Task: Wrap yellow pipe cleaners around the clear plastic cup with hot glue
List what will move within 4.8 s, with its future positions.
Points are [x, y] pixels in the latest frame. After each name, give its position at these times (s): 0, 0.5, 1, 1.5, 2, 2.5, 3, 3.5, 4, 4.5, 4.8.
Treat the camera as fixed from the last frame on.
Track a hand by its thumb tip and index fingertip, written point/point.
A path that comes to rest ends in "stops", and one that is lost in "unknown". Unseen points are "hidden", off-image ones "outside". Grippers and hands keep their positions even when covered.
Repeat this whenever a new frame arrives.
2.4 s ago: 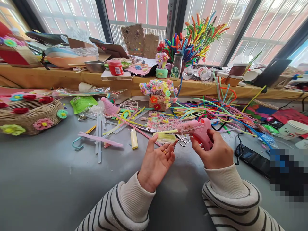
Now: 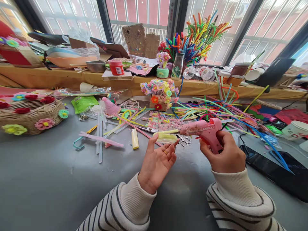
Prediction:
pink hot glue gun: [207, 130] [209, 130] [211, 129] [213, 129] [214, 129] [215, 129] [214, 128] [215, 130] [222, 138] [224, 138] [226, 138]
clear plastic cup wrapped in yellow pipe cleaners: [167, 137] [166, 137] [166, 137] [166, 137] [165, 135] [165, 135] [164, 134] [164, 137] [161, 132] [164, 136] [168, 139]
left hand: [159, 136]/[174, 139] [159, 136]/[174, 140] [159, 135]/[173, 139] [159, 136]/[173, 138] [158, 135]/[172, 138] [157, 135]/[172, 137] [157, 135]/[172, 137] [159, 136]/[173, 138] [157, 132]/[165, 136] [166, 141]/[168, 130] [167, 145]/[170, 131]
right hand: [201, 139]/[212, 135] [203, 139]/[214, 135] [206, 139]/[216, 136] [208, 140]/[218, 135] [209, 140]/[218, 136] [210, 140]/[219, 136] [210, 140]/[219, 136] [208, 137]/[220, 135] [218, 142]/[226, 146] [200, 153]/[202, 151] [199, 159]/[200, 160]

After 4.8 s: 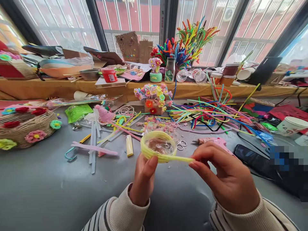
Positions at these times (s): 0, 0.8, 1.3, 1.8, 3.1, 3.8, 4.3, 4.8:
clear plastic cup wrapped in yellow pipe cleaners: [159, 146] [166, 152] [167, 153] [172, 156] [177, 166] [178, 167] [177, 164] [176, 154]
left hand: [157, 153]/[161, 137] [160, 156]/[174, 143] [159, 157]/[172, 143] [160, 158]/[180, 150] [160, 163]/[190, 162] [160, 164]/[188, 161] [159, 159]/[187, 161] [164, 147]/[184, 157]
right hand: [190, 164]/[191, 166] [193, 165]/[196, 170] [193, 164]/[196, 170] [192, 168]/[199, 147] [195, 188]/[195, 150] [195, 187]/[196, 153] [193, 181]/[194, 151] [189, 161]/[188, 144]

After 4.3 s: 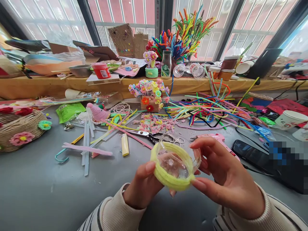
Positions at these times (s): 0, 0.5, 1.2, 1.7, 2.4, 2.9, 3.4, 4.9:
clear plastic cup wrapped in yellow pipe cleaners: [173, 165] [173, 153] [173, 153] [172, 153] [173, 154] [172, 153] [172, 151] [173, 148]
left hand: [154, 160]/[184, 161] [160, 146]/[181, 156] [159, 145]/[181, 156] [159, 145]/[181, 157] [158, 146]/[180, 155] [159, 145]/[182, 156] [160, 143]/[184, 153] [158, 143]/[171, 137]
right hand: [190, 182]/[191, 150] [186, 161]/[185, 142] [186, 161]/[186, 143] [187, 161]/[186, 143] [186, 160]/[186, 143] [186, 159]/[186, 144] [186, 158]/[187, 142] [186, 156]/[188, 139]

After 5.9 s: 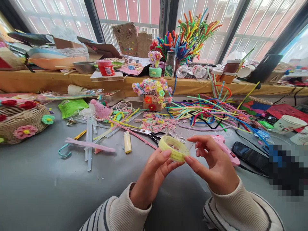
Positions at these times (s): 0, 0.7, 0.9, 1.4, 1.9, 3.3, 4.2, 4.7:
left hand: [169, 150]/[176, 136] [171, 152]/[175, 136] [170, 152]/[175, 136] [171, 151]/[176, 136] [170, 151]/[175, 136] [173, 152]/[180, 142] [173, 151]/[177, 139] [172, 152]/[176, 137]

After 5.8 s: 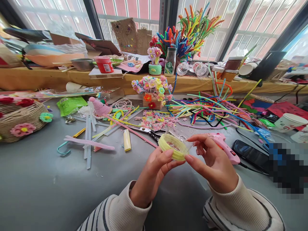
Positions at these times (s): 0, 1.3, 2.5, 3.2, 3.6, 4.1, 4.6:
clear plastic cup wrapped in yellow pipe cleaners: [174, 146] [176, 154] [176, 148] stops
left hand: [170, 150]/[176, 136] [176, 148]/[179, 160] [180, 155]/[180, 141] [179, 155]/[178, 142] [180, 156]/[180, 144] [178, 154]/[179, 143] [179, 153]/[180, 144]
right hand: [186, 156]/[188, 141] [184, 161]/[181, 162] [184, 160]/[184, 161] stops

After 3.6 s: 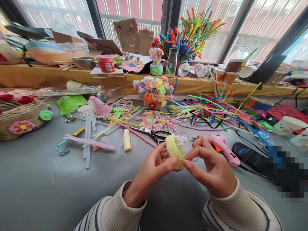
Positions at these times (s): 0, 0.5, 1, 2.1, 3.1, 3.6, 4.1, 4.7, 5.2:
clear plastic cup wrapped in yellow pipe cleaners: [177, 150] [176, 149] [176, 150] [176, 151] [176, 150] [174, 148] [170, 141] [177, 144] [173, 145]
left hand: [180, 157]/[181, 145] [178, 155]/[179, 144] [180, 153]/[180, 145] [179, 151]/[179, 145] [179, 152]/[177, 145] [170, 144]/[175, 140] [174, 150]/[162, 130] [178, 160]/[161, 129] [160, 150]/[157, 134]
right hand: [184, 162]/[185, 163] [184, 162]/[184, 163] [184, 162]/[185, 163] [186, 160]/[183, 158] [185, 160]/[184, 161] [184, 161]/[182, 159] [191, 154]/[184, 146] [191, 147]/[190, 148] [186, 146]/[184, 146]

